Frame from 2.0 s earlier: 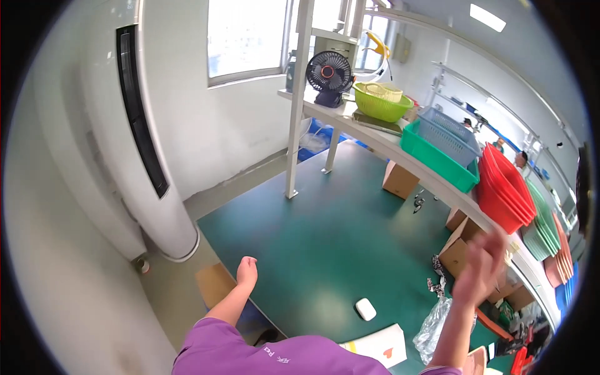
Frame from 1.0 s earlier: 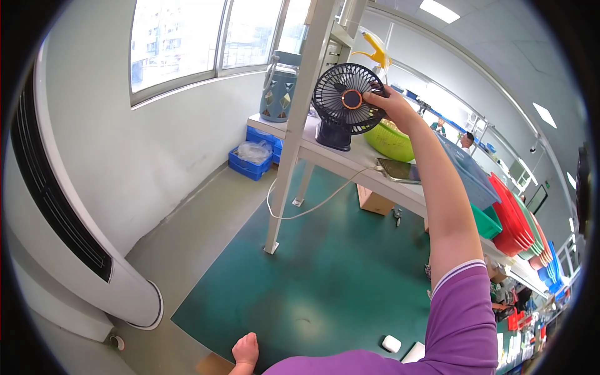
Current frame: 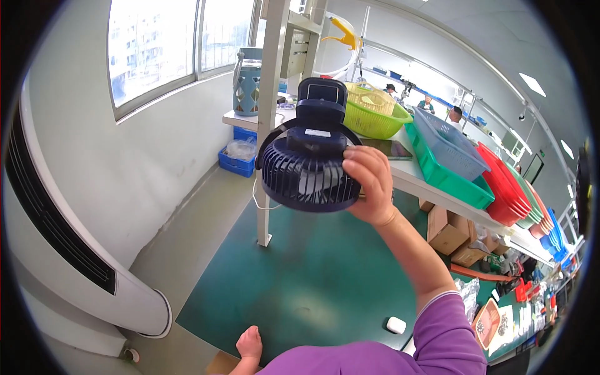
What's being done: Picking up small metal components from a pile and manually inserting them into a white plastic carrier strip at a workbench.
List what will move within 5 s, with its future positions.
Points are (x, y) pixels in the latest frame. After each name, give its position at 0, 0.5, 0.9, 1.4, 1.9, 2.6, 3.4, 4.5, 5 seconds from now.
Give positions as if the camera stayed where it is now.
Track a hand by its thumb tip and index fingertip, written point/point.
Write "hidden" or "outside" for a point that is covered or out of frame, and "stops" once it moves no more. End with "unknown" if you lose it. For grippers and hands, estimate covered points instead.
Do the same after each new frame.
dark navy clip-on desk fan: (312, 155) (314, 164) (319, 155) (326, 151) (351, 93) (341, 83) (334, 90) (317, 91) (317, 91)
left hand: (257, 330)/(255, 329) (256, 330)/(255, 330) (256, 330)/(255, 329) (256, 330)/(255, 330) (256, 329)/(255, 329) (256, 330)/(255, 328) (256, 330)/(255, 329) (248, 329)/(248, 328) (242, 321)/(239, 322)
right hand: (331, 187)/(342, 159) (340, 195)/(333, 190) (341, 197)/(336, 198) (345, 197)/(338, 200) (366, 96)/(386, 60) (358, 69)/(363, 65) (348, 74)/(353, 70) (337, 195)/(337, 169) (308, 356)/(298, 348)

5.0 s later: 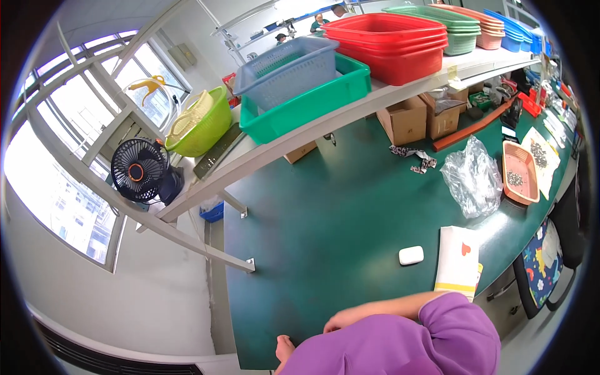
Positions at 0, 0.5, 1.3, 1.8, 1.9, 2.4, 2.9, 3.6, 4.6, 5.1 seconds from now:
left hand: (285, 336)/(286, 337) (337, 329)/(337, 328) (411, 272)/(411, 272) (406, 286)/(407, 286) (403, 298)/(404, 297) (397, 303)/(397, 304) (385, 291)/(387, 292) (391, 325)/(390, 324) (328, 328)/(328, 328) (334, 321)/(335, 322)
right hand: (332, 341)/(326, 336) (351, 337)/(345, 333) (426, 315)/(421, 311) (424, 309)/(420, 306) (423, 307)/(420, 305) (426, 293)/(424, 292) (419, 289)/(418, 290) (420, 299)/(414, 293) (388, 332)/(387, 329) (401, 344)/(399, 343)

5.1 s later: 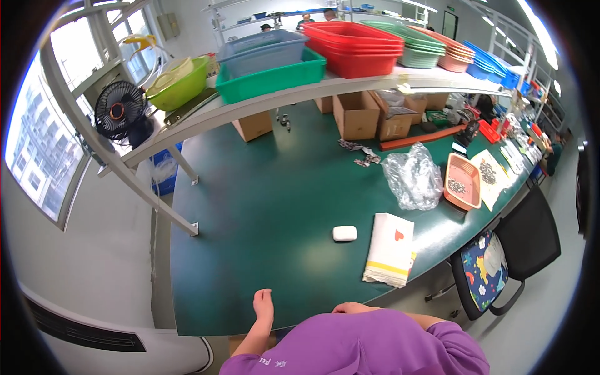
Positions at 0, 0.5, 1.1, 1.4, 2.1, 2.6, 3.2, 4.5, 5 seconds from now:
left hand: (273, 288)/(274, 289) (418, 327)/(420, 323) (474, 301)/(476, 301) (476, 266)/(478, 266) (465, 239)/(465, 234) (477, 233)/(477, 234) (501, 215)/(501, 215) (495, 198)/(493, 195) (495, 198)/(493, 194)
right hand: (336, 317)/(335, 317) (424, 325)/(420, 322) (476, 303)/(476, 297) (478, 266)/(479, 262) (472, 235)/(468, 233) (487, 228)/(484, 226) (505, 215)/(504, 212) (498, 195)/(498, 192) (498, 195)/(499, 192)

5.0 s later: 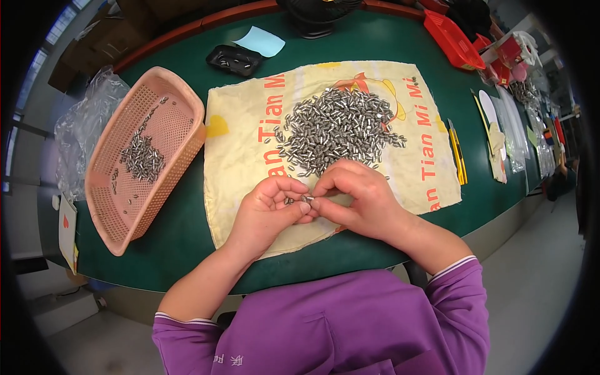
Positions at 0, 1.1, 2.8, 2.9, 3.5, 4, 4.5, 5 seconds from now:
handful of small metal components: (299, 200) (298, 201) (294, 198) (294, 198) (293, 197) (304, 191) (315, 184) hidden
left hand: (305, 205)/(305, 188) (306, 205)/(305, 190) (302, 203)/(295, 169) (303, 203)/(295, 169) (305, 204)/(297, 169) (304, 203)/(299, 163) (313, 190)/(315, 177) (115, 123)/(123, 117)
right hand: (316, 203)/(322, 195) (317, 202)/(324, 199) (312, 200)/(313, 191) (312, 200)/(313, 190) (310, 199)/(308, 189) (311, 200)/(311, 184) (320, 193)/(325, 175) (320, 176)/(320, 162)

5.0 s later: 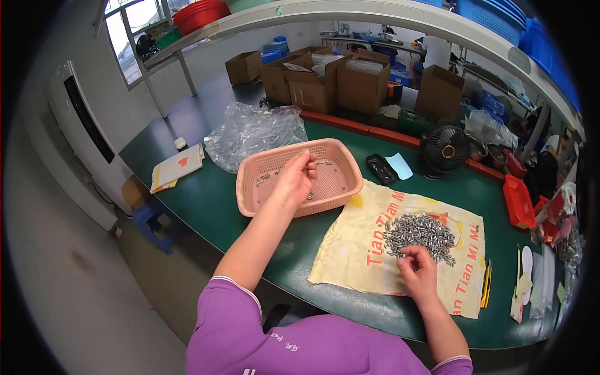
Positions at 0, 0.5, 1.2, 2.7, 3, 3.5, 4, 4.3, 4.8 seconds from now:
left hand: (307, 151)/(311, 153) (387, 246)/(395, 231) (388, 264)/(398, 261) (387, 265)/(392, 250) (386, 264)/(391, 249) (386, 268)/(390, 247) (385, 267)/(391, 248) (386, 267)/(394, 249) (385, 261)/(393, 238)
right hand: (398, 260)/(403, 252) (396, 267)/(403, 256) stops

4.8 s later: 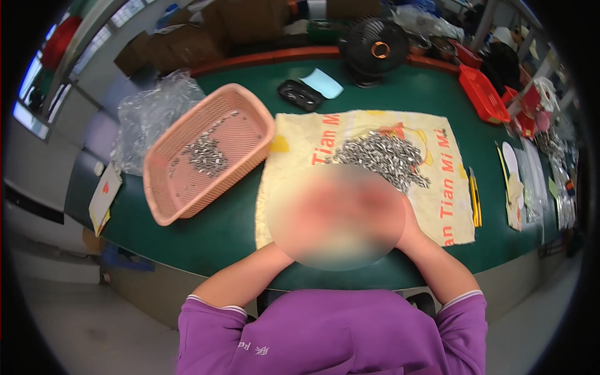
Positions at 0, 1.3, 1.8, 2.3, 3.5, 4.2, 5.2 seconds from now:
small group of metal cylinders: hidden (347, 214) (349, 221) (351, 227) (346, 227) stops
left hand: (341, 209)/(341, 177) (339, 221)/(342, 202) (340, 226)/(341, 215) (337, 232)/(338, 225) (335, 234)/(334, 223) (328, 225)/(332, 215) (324, 237)/(323, 223)
right hand: (353, 214)/(353, 192) (361, 216)/(362, 206) (360, 223)/(359, 215) (363, 230)/(365, 223) (357, 232)/(363, 227) (362, 226)/(360, 224) (361, 232)/(362, 223)

